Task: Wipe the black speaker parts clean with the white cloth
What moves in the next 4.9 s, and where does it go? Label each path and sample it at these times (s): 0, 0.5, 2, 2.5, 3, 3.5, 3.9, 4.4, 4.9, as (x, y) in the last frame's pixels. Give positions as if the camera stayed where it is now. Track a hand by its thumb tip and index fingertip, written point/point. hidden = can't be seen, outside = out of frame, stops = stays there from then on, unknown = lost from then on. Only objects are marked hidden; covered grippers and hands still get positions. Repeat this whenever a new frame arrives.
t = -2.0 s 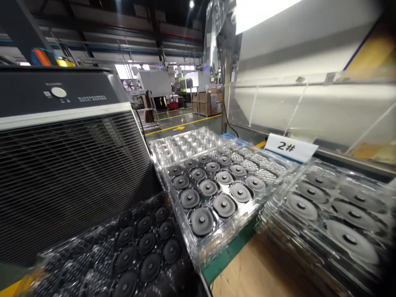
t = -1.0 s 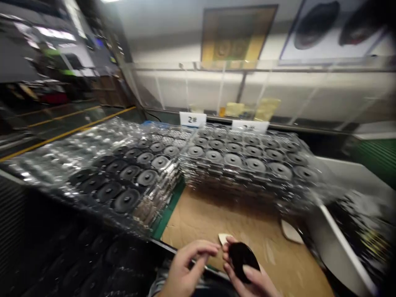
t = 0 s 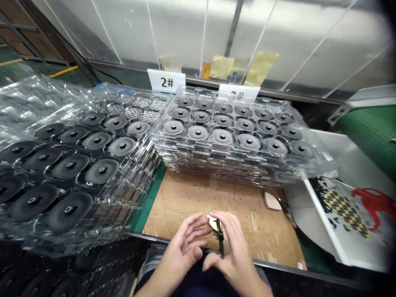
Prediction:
black round speaker part: (220, 237) (195, 205) (208, 206) (222, 208) (223, 214) (225, 221) (208, 205) (201, 201) (217, 204)
white wiping cloth pad: (213, 222) (213, 222) (206, 180) (228, 219) (228, 209) (227, 195) (219, 207) (222, 200) (218, 200)
left hand: (200, 249)/(202, 219) (189, 208)/(189, 195) (206, 205)/(205, 193) (224, 210)/(220, 196) unknown
right hand: (214, 267)/(212, 218) (211, 222)/(215, 198) (211, 204)/(204, 188) (228, 228)/(220, 217) (240, 220)/(225, 221) (227, 204)/(216, 209) (224, 208)/(219, 200) (220, 206)/(216, 197) (220, 214)/(215, 196)

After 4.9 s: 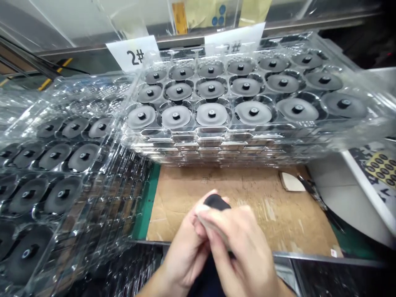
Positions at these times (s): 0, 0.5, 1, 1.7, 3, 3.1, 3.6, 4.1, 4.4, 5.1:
black round speaker part: (215, 211) (213, 229) (214, 217) (217, 236) (213, 239) (223, 256) (234, 281) (223, 274) (224, 263) (213, 256)
white wiping cloth pad: (209, 219) (212, 218) (245, 222) (243, 257) (226, 279) (218, 231) (225, 266) (247, 216) (238, 224) (239, 215)
left hand: (206, 213)/(210, 193) (211, 226)/(211, 196) (200, 224)/(204, 189) (210, 243)/(211, 205) (223, 248)/(220, 214) (229, 253)/(230, 222) (246, 293)/(247, 245) (211, 295)/(226, 233) (205, 273)/(229, 230) (210, 291)/(212, 219)
right hand: (218, 233)/(205, 211) (214, 232)/(199, 217) (250, 231)/(237, 218) (256, 278)/(242, 255) (224, 269)/(202, 261) (232, 256)/(210, 232) (248, 280)/(222, 287) (252, 220)/(241, 205) (245, 230)/(235, 219) (244, 223)/(230, 213)

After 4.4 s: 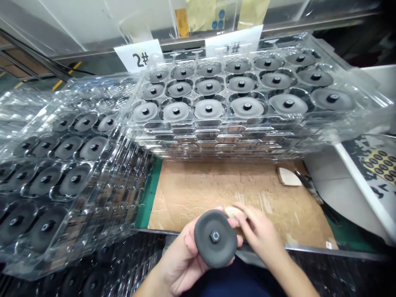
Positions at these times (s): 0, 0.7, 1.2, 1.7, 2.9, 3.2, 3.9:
black round speaker part: (215, 238) (205, 231) (212, 225) (205, 229) (206, 226) (206, 225) (202, 223)
white wiping cloth pad: (234, 214) (232, 202) (222, 217) (216, 251) (223, 230) (226, 212) (206, 245)
left hand: (197, 243)/(222, 213) (200, 253)/(206, 202) (213, 237)/(210, 201) (199, 252)/(204, 202) unknown
right hand: (240, 218)/(231, 209) (237, 209)/(225, 200) (240, 224)/(232, 201) (225, 250)/(208, 241) (233, 237)/(211, 235) (232, 211)/(217, 206) (212, 243)/(195, 230)

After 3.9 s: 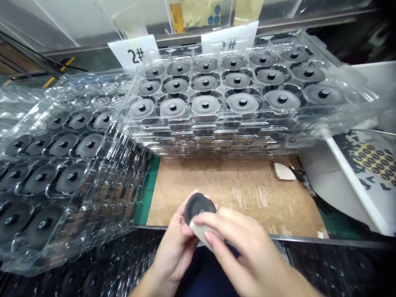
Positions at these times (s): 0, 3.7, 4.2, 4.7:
black round speaker part: (200, 214) (263, 160) (256, 164) (225, 188)
white wiping cloth pad: (203, 233) (229, 201) stops
left hand: (201, 221)/(198, 192) (259, 169)/(259, 171) (252, 176)/(255, 173) (219, 200)/(229, 199)

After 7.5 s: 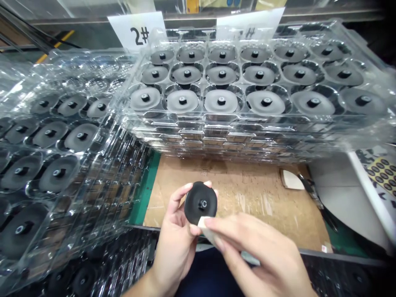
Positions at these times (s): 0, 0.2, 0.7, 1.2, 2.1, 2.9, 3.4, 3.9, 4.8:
black round speaker part: (201, 204) (201, 204) (200, 194) (204, 199) (193, 202) (206, 213) (216, 228) (216, 240) (209, 231)
white wiping cloth pad: (210, 231) (218, 209) (230, 187) (217, 202) (202, 224) (205, 235) (229, 220) (194, 216) (216, 199)
left hand: (208, 219)/(190, 187) (207, 216)/(189, 186) (196, 202)/(190, 179) (203, 209)/(192, 183) (194, 217)/(183, 188) (204, 223)/(206, 192) (214, 233)/(217, 207) (208, 246)/(225, 215) unknown
right hand: (224, 227)/(210, 215) (227, 220)/(214, 207) (232, 198)/(224, 189) (230, 216)/(219, 200) (217, 220)/(203, 209) (213, 238)/(195, 225) (241, 234)/(224, 215) (220, 226)/(199, 222) (214, 248)/(194, 235)

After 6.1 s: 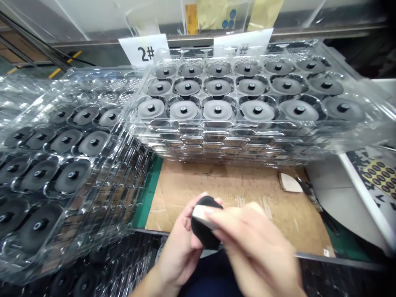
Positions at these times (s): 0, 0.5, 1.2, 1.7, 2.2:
black round speaker part: (207, 222) (204, 206) (212, 224) (201, 223) (195, 232)
white wiping cloth pad: (204, 216) (221, 229) (203, 199) (205, 242) (214, 200)
left hand: (202, 236)/(202, 197) (194, 211)/(197, 189) (210, 222)/(211, 203) (205, 229)/(202, 198) (182, 229)/(199, 207)
right hand: (228, 226)/(211, 209) (224, 226)/(218, 219) (218, 223)/(204, 203) (217, 243)/(202, 234) (222, 201)/(208, 193)

